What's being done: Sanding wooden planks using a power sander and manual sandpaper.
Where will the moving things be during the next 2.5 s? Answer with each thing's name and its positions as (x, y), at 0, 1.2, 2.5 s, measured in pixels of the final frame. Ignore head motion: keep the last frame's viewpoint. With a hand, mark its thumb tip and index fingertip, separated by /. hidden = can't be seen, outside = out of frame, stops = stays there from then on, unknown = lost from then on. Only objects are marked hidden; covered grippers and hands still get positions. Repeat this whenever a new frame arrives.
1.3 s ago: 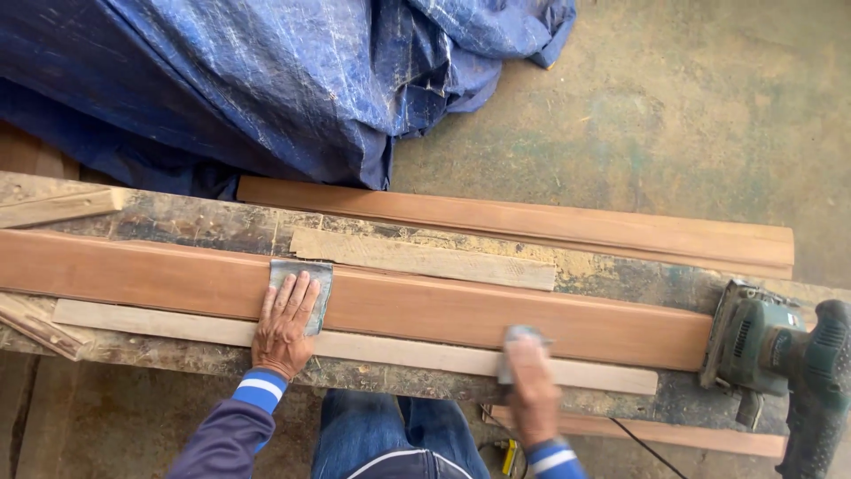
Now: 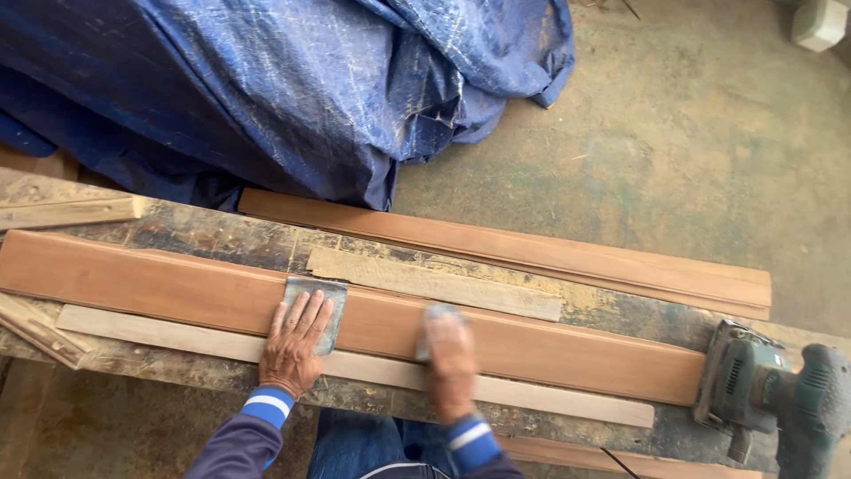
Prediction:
small folded grey sandpaper: (440, 326) (392, 296) (658, 334)
right hand: (459, 351)/(450, 319) (407, 313)/(389, 295) (649, 346)/(638, 328)

